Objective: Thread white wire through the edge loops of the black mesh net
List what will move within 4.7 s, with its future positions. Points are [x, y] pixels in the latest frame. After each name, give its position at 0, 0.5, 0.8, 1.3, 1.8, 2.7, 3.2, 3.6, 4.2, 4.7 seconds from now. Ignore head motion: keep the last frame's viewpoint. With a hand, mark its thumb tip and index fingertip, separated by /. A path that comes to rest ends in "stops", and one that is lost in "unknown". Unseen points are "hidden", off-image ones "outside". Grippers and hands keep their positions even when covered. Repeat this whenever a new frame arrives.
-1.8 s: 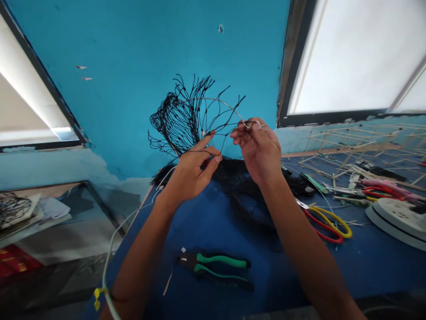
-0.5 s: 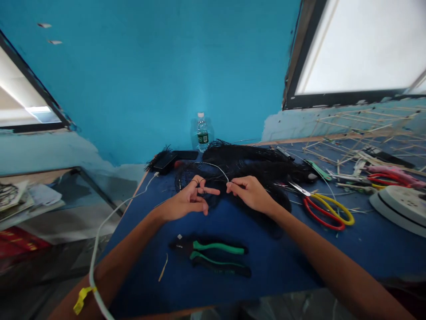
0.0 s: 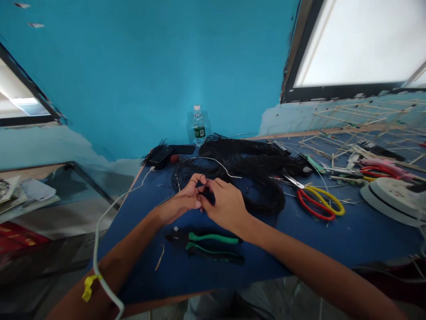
black mesh net: [200, 173] [204, 174] [198, 167] [212, 172] [215, 169] [192, 195] [194, 187] [195, 186] [200, 190] [205, 201]
thin white wire: [213, 160] hidden hidden hidden [219, 168] [195, 192] [191, 179] [195, 179] [196, 177] [210, 186]
thin white wire: hidden [196, 145] [193, 135] [203, 132] [189, 141] [174, 156] [180, 147] [181, 147] hidden hidden
left hand: [202, 208]/[205, 185] [204, 152]/[213, 145] [197, 141]/[204, 133] [206, 141]/[206, 135] [159, 168]/[186, 172] [195, 164]/[191, 159] [196, 153]/[198, 153] [198, 152]/[199, 151] [206, 157]/[206, 159] [217, 165]/[220, 163]
right hand: [204, 196]/[203, 193] [202, 150]/[201, 158] [198, 139]/[203, 147] [203, 135]/[207, 147] [217, 128]/[227, 140] [202, 160]/[210, 166] [205, 152]/[212, 160] [206, 150]/[213, 158] [212, 158]/[218, 163] [234, 164]/[228, 158]

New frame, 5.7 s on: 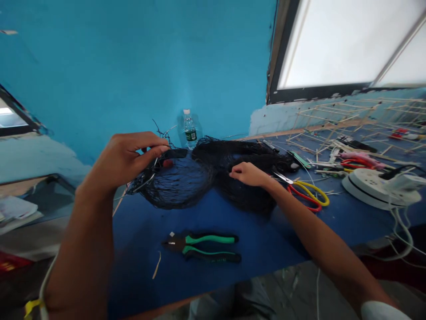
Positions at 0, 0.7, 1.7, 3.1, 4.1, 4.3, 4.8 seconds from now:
black mesh net: [180, 185] [179, 186] [176, 193] [180, 194] [182, 201] [179, 202] [177, 202]
thin white wire: [145, 182] [153, 187] [166, 198] [175, 186] [187, 196] [189, 198] [189, 200]
thin white wire: [126, 191] hidden hidden hidden hidden hidden [157, 165]
thin dark brown wire: hidden [220, 115] [185, 158] [191, 151] [183, 152] [187, 154] [185, 159]
left hand: [167, 152]/[171, 150] [173, 157]/[179, 157] [179, 161]/[183, 162] [185, 156]/[190, 148] [180, 147]/[180, 150] [186, 150]/[187, 152] [184, 166]/[189, 158]
right hand: [230, 173]/[238, 179] [229, 89]/[233, 103] [183, 157]/[186, 169] [186, 150]/[186, 150] [183, 162]/[185, 160] [181, 165]/[183, 165] [182, 166]/[183, 165]

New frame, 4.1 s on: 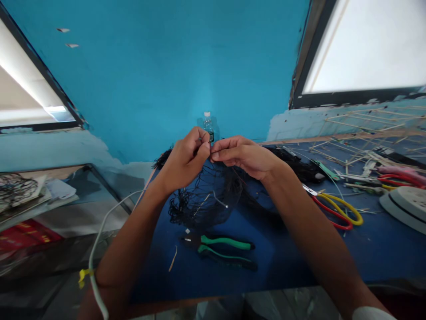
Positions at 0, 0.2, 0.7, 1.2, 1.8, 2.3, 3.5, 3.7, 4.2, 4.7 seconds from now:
black mesh net: [206, 197] [204, 199] [203, 198] [206, 199] [211, 197] [213, 195] [206, 194] [203, 202] [201, 206] [206, 204]
thin white wire: [212, 194] [213, 196] [214, 198] [221, 194] [213, 191] [220, 186] [208, 197] [214, 204] [219, 206] [229, 190]
thin white wire: hidden hidden [187, 161] hidden hidden hidden [195, 167] [178, 188] [174, 191] [178, 188]
thin dark brown wire: [210, 151] [214, 153] [212, 157] [215, 154] [214, 154] [217, 147] [205, 145] [204, 132] [205, 161] [211, 157]
left hand: [207, 145]/[207, 149] [213, 149]/[213, 151] [211, 164]/[216, 157] [214, 177]/[211, 166] [213, 173]/[205, 168] [218, 167]/[214, 163] [199, 129]/[200, 138] [209, 132]/[212, 145] [209, 143]/[204, 158] [210, 144]/[207, 162]
right hand: [211, 160]/[212, 158] [209, 163]/[210, 163] [210, 164]/[209, 163] [214, 160]/[214, 159] [213, 158]/[215, 158] [217, 152]/[218, 153] [213, 162]/[215, 162] [208, 169]/[211, 169] [206, 172]/[205, 175] [210, 163]/[209, 169]

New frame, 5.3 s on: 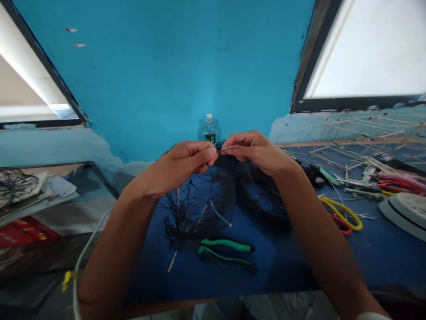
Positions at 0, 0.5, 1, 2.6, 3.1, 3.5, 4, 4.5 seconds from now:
black mesh net: [203, 203] [203, 197] [210, 200] [205, 176] [204, 219] [203, 218] [198, 218] [197, 220]
thin white wire: [211, 203] [203, 192] [209, 197] hidden [200, 203] stops
thin white wire: [178, 194] [177, 185] hidden [203, 164] [194, 278] [177, 280] [171, 275] [167, 268]
thin dark brown wire: [230, 153] [227, 140] [217, 148] [204, 138] [219, 221] [213, 240] [201, 246] [205, 240]
left hand: [220, 149]/[209, 167] [213, 141]/[200, 161] [218, 148]/[209, 166] [240, 211]/[243, 211] [226, 258]/[216, 229] [217, 242]/[218, 231] [209, 245]/[214, 239] [212, 239]/[216, 236]
right hand: [223, 150]/[222, 155] [229, 139]/[229, 139] [207, 169]/[207, 149] [222, 145]/[219, 145] [223, 225]/[219, 222] [226, 242]/[219, 247] [218, 245]/[212, 240] [223, 241]/[216, 236]

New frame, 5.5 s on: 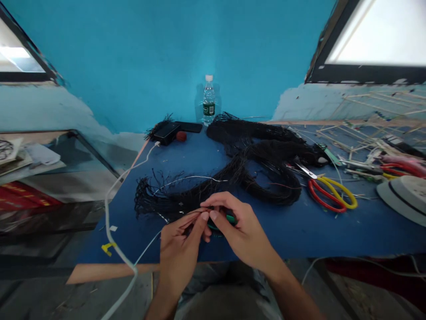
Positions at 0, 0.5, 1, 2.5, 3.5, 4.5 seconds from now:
thin white wire: [150, 244] [142, 235] [140, 233] [146, 234] [141, 247] [142, 249]
thin dark brown wire: [200, 211] [197, 213] [200, 214] [191, 215] [198, 213] [198, 219]
left hand: [208, 212]/[210, 211] [200, 205]/[202, 205] [197, 201]/[200, 201] [197, 213]/[200, 204] [198, 211]/[199, 214] [197, 237]/[200, 221]
right hand: [214, 211]/[207, 203] [213, 218]/[210, 219] [217, 233]/[218, 233] [195, 219]/[191, 212] [204, 212]/[204, 217] [195, 210]/[199, 208]

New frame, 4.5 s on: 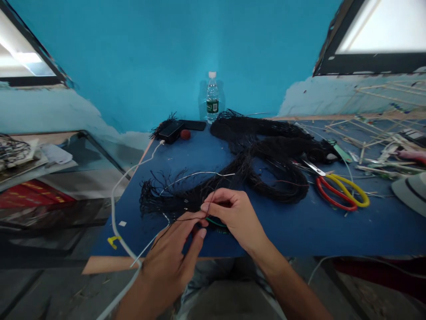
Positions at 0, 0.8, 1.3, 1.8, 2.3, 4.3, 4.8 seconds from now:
black mesh net: [186, 196] [192, 192] [187, 194] [185, 195] [186, 193] [185, 191] [196, 193]
thin white wire: [198, 172] [208, 173] [205, 174] [200, 174] [200, 174] [185, 171] [204, 160]
thin white wire: [150, 244] [143, 242] [144, 254] [140, 245] [141, 242] [173, 214] [183, 229]
thin dark brown wire: [203, 216] [202, 223] [204, 222] [205, 210] [205, 204] [228, 175] [214, 177]
left hand: [202, 233]/[205, 218] [193, 241]/[199, 225] [194, 246]/[203, 217] [189, 235]/[189, 210] [197, 217]/[197, 215] [183, 111]/[208, 123] [211, 168]/[212, 186]
right hand: [200, 207]/[204, 205] [204, 225]/[192, 225] [203, 230]/[193, 223] [203, 215]/[197, 210] [200, 208]/[197, 204] [216, 163]/[215, 169] [221, 178]/[220, 183]

